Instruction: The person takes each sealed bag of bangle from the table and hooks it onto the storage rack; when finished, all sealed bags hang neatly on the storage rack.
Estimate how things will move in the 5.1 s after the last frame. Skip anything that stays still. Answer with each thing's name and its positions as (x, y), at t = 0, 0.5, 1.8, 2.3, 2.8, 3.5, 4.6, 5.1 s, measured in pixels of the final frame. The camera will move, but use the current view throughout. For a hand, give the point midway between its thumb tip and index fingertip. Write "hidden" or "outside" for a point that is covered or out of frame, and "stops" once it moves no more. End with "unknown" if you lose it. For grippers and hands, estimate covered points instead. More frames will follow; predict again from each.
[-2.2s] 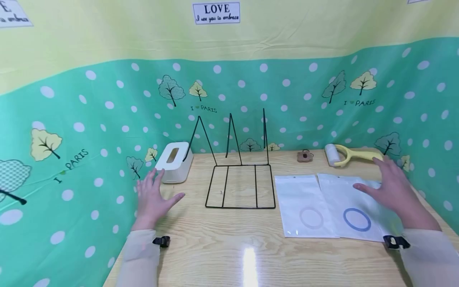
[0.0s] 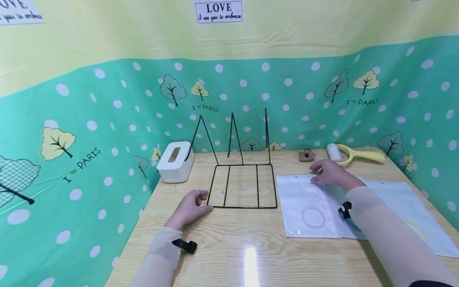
sealed bag with pink bangle: (307, 205) (307, 205) (305, 197) (307, 194) (308, 192) (312, 180) (316, 176) (304, 176)
right hand: (310, 176) (309, 179) (319, 171) (324, 169) (327, 166) (333, 161) (343, 157) (335, 158)

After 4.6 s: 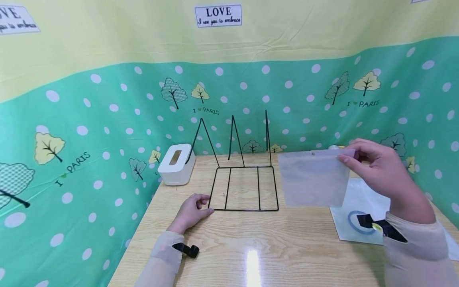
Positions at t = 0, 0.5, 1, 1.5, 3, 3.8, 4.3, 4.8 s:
sealed bag with pink bangle: (315, 179) (303, 178) (290, 177) (276, 179) (245, 184) (228, 185) (219, 187) (208, 185)
left hand: (208, 205) (208, 205) (208, 205) (208, 205) (209, 201) (207, 204) (199, 200) (188, 198)
right hand: (343, 160) (334, 160) (319, 160) (305, 162) (269, 167) (250, 171) (241, 175) (232, 175)

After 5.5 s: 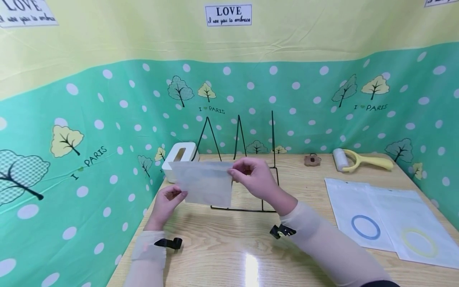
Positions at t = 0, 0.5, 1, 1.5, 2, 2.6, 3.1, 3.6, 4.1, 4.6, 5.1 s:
sealed bag with pink bangle: (204, 183) (199, 182) (195, 181) (195, 180) (199, 172) (203, 164) (204, 158) (207, 151) stops
left hand: (182, 194) (178, 193) (174, 192) (174, 191) (178, 185) (181, 176) (184, 168) (186, 162) stops
right hand: (227, 172) (222, 171) (217, 170) (216, 167) (217, 158) (220, 148) (221, 140) (222, 135) stops

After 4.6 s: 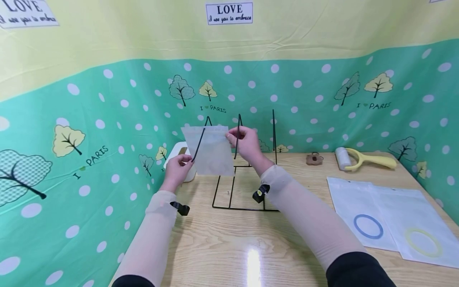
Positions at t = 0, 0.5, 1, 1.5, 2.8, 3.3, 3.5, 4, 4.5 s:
left hand: (189, 160) (188, 160) (182, 162) (182, 172) (206, 195) (208, 199) (208, 200) (210, 203) (211, 204)
right hand: (224, 133) (226, 135) (236, 143) (256, 154) (353, 144) (374, 143) (380, 144) (377, 152) (373, 158)

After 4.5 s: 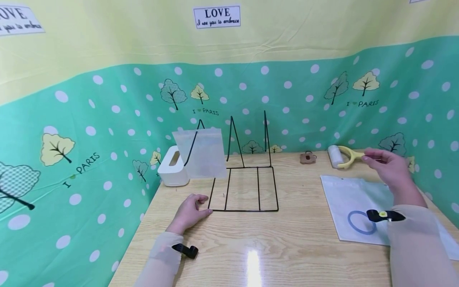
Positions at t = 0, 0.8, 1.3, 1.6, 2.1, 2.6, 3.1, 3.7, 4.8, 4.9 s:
sealed bag with blue bangle: (355, 209) (355, 209) (355, 209) (355, 209) (354, 208) (354, 207) (346, 203) (337, 198) (335, 177) (335, 175)
right hand: (363, 155) (355, 171) (351, 179) (350, 180) (349, 183) (348, 183) (340, 174) (336, 166) (351, 152) (351, 151)

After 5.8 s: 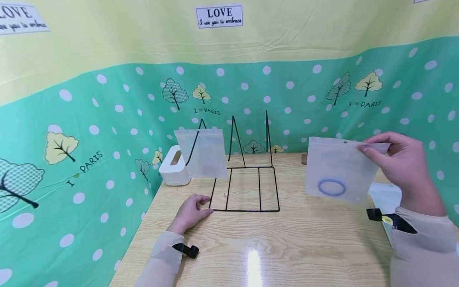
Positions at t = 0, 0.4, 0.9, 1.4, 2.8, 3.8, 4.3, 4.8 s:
sealed bag with blue bangle: (342, 170) (340, 171) (336, 171) (332, 170) (306, 180) (277, 183) (265, 187) (251, 188)
left hand: (208, 206) (208, 206) (208, 206) (208, 206) (208, 207) (208, 206) (218, 205) (226, 208)
right hand: (365, 147) (364, 146) (360, 147) (357, 146) (329, 152) (295, 157) (282, 163) (266, 164)

